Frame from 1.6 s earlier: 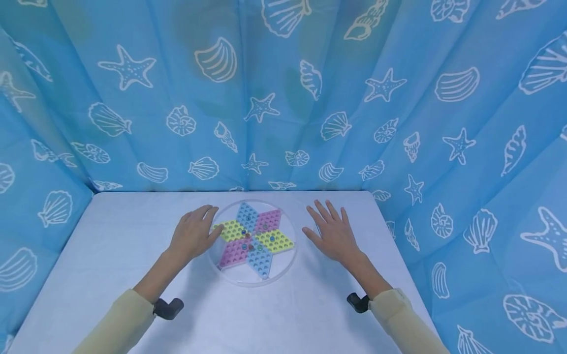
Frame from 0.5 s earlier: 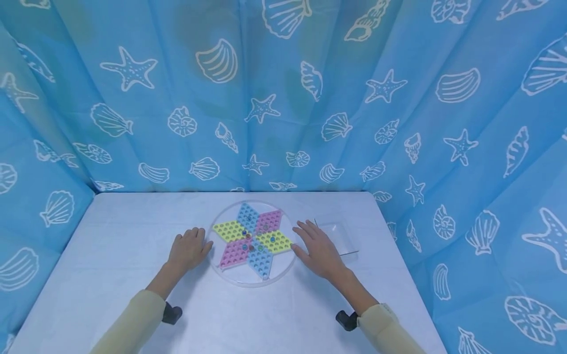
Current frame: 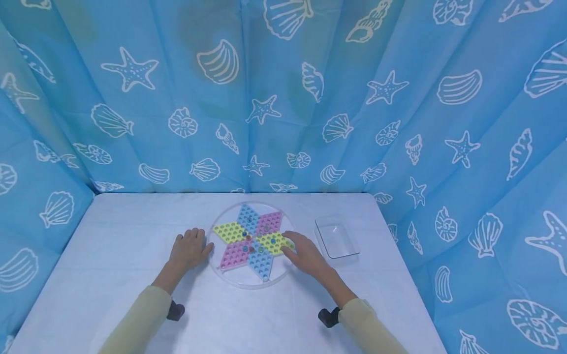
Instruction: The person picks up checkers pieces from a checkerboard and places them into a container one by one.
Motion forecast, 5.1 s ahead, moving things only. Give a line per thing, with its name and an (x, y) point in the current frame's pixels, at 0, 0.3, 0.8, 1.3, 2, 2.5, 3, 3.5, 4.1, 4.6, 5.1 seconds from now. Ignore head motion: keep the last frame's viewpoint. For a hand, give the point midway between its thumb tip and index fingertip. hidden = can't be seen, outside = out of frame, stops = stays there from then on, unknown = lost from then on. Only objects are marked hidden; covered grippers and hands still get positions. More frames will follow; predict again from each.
blue marble: (273, 240) (273, 240) (273, 240) (273, 241) (274, 241) (286, 232) (311, 224) (326, 226) (322, 229) stops
right hand: (287, 238) (285, 237) (281, 237) (280, 239) (279, 238) (291, 230) (313, 223) (328, 223) (326, 228) stops

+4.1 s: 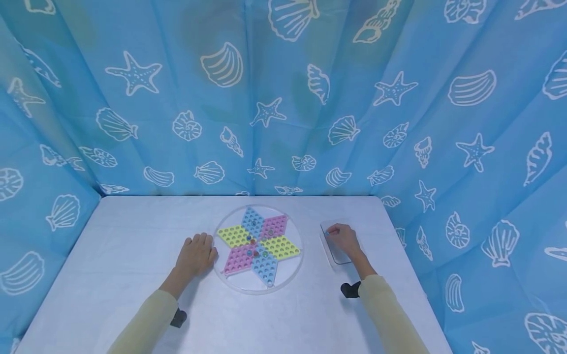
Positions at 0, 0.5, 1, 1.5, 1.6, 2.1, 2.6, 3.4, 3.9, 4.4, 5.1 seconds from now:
pale teal glass marble: (264, 256) (264, 256) (264, 256) (264, 256) (264, 256) (264, 256) (264, 256) (264, 256) (264, 256) (265, 255) (275, 248)
right hand: (331, 231) (330, 233) (331, 233) (332, 226) (331, 224) (311, 222) (289, 236) (273, 252) (271, 252) (271, 251) (279, 246)

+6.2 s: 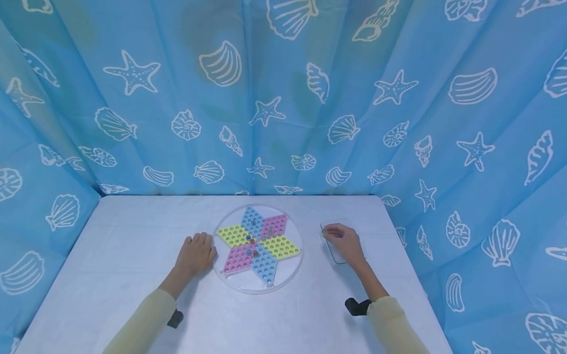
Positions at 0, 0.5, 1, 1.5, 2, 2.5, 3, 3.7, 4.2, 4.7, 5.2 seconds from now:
right hand: (327, 228) (333, 228) (332, 233) (331, 235) (331, 235) (332, 233) (326, 224) (294, 227) (285, 229) (280, 231) (277, 230)

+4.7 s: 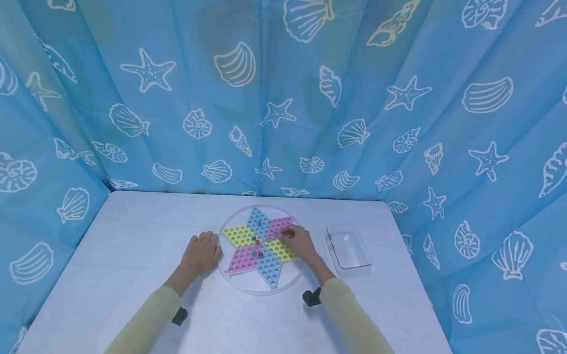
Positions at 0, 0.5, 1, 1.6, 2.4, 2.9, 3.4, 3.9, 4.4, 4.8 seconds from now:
green glass marble: (276, 236) (276, 236) (276, 235) (279, 233) (298, 226) (315, 223) (332, 225) (334, 236) stops
right hand: (285, 233) (282, 232) (281, 232) (283, 231) (301, 224) (318, 221) (334, 223) (338, 233) stops

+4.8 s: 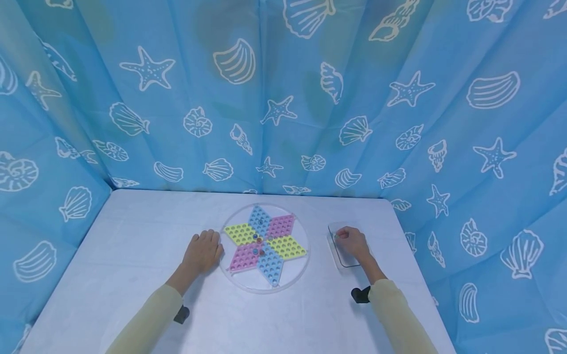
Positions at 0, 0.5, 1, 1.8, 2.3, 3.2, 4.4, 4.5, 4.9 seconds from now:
clear greenish glass marble: (270, 242) (270, 242) (270, 242) (270, 242) (270, 242) (270, 242) (273, 240) (277, 238) (294, 232)
right hand: (340, 234) (339, 235) (340, 235) (338, 225) (313, 223) (280, 235) (280, 236) (282, 235) (298, 229)

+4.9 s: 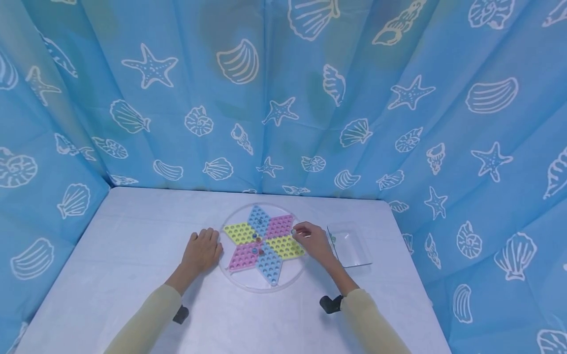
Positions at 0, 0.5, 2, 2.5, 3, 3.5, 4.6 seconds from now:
clear greenish glass marble: (293, 232) (326, 228) (338, 241) (337, 241) (338, 241) (338, 241) hidden
right hand: (298, 229) (329, 225) (341, 239) (340, 240) (340, 240) (340, 240) (311, 230)

